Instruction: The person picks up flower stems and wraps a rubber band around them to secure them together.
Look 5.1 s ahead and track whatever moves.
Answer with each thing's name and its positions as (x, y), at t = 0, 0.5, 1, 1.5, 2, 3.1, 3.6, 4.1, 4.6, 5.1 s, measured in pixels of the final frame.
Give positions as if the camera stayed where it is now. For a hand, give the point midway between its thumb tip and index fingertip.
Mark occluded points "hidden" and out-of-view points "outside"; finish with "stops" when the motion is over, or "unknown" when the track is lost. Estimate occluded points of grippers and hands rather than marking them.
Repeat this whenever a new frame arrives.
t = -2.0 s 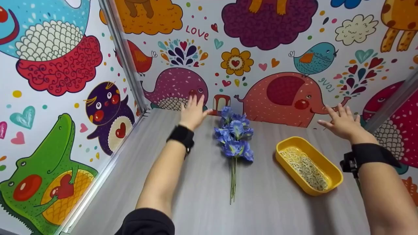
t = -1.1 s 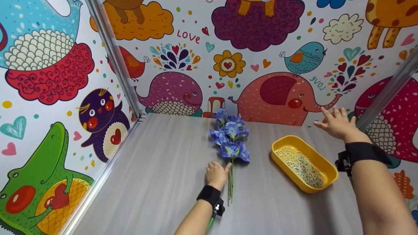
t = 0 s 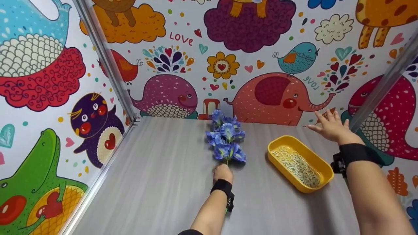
bunch of blue flowers: (227, 150) (227, 149) (227, 147) (221, 143) (215, 138) (186, 143) (183, 142) (186, 143) stops
left hand: (228, 173) (229, 170) (228, 167) (229, 163) (227, 157) (206, 159) (203, 160) (205, 162) stops

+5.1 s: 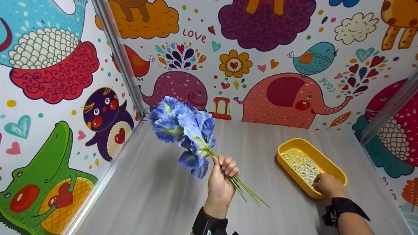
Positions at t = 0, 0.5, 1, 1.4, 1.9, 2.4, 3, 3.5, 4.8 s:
bunch of blue flowers: (197, 143) (198, 143) (201, 143) (199, 143) (200, 143) (200, 144) (200, 145) (201, 143) (211, 144)
white rubber band: hidden hidden hidden (324, 177) (330, 157) (317, 153) (286, 191) (260, 220) (251, 188)
left hand: (216, 163) (217, 164) (219, 164) (219, 163) (219, 163) (220, 163) (221, 167) (222, 167) (233, 169)
right hand: (314, 187) (314, 187) (319, 186) (326, 177) (330, 159) (320, 155) (289, 193) (262, 223) (255, 191)

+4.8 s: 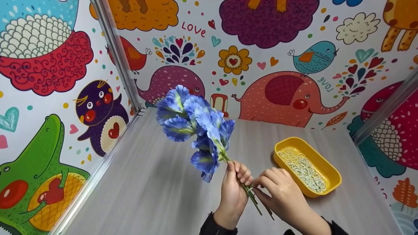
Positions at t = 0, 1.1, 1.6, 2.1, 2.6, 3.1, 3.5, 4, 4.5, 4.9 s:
bunch of blue flowers: (210, 142) (218, 146) (214, 146) (212, 149) (210, 141) (213, 139) (217, 140) (223, 144) (222, 140) (219, 142)
white rubber band: (250, 187) (265, 186) (265, 177) (258, 174) (258, 172) (265, 176) (272, 174) (272, 180) (268, 179) (262, 174)
left hand: (232, 168) (241, 174) (236, 168) (231, 161) (233, 154) (240, 157) (248, 161) (251, 168) (243, 167) (239, 160)
right hand: (254, 190) (273, 177) (278, 164) (266, 173) (260, 189) (268, 190) (277, 177) (284, 169) (283, 166) (273, 168)

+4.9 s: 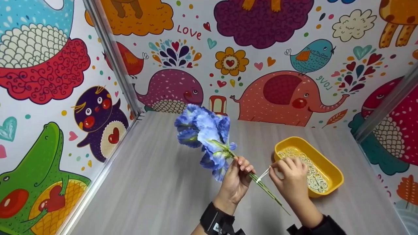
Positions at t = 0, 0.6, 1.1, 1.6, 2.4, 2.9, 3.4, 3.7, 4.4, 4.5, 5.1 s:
bunch of blue flowers: (216, 146) (209, 154) (204, 154) (207, 151) (223, 140) (219, 149) (216, 145) (212, 142) (208, 145) (207, 145) (209, 143)
white rubber band: (261, 176) (256, 168) (258, 170) (264, 169) (272, 180) (269, 177) (275, 175) (276, 180) (275, 186) (274, 186) (271, 187)
left hand: (237, 163) (233, 159) (232, 159) (240, 161) (250, 167) (244, 164) (245, 164) (247, 166) (244, 169) (243, 168) (241, 167)
right hand: (272, 170) (263, 181) (264, 188) (272, 174) (280, 169) (273, 176) (288, 173) (296, 179) (298, 199) (298, 200) (292, 199)

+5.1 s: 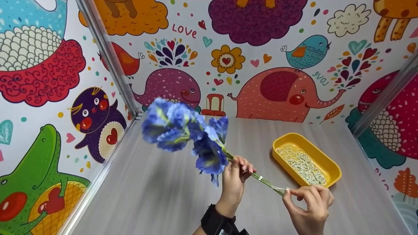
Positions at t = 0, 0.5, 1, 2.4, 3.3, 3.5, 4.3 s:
bunch of blue flowers: (206, 141) (214, 139) (232, 136) (229, 131) (228, 117) (229, 117) (235, 141)
white rubber band: (268, 183) (264, 183) (264, 186) (261, 181) (232, 166) (228, 163) (234, 181)
left hand: (238, 165) (246, 168) (257, 171) (249, 159) (235, 146) (233, 145) (240, 168)
right hand: (290, 195) (275, 191) (271, 185) (265, 177) (305, 132) (309, 127) (315, 125)

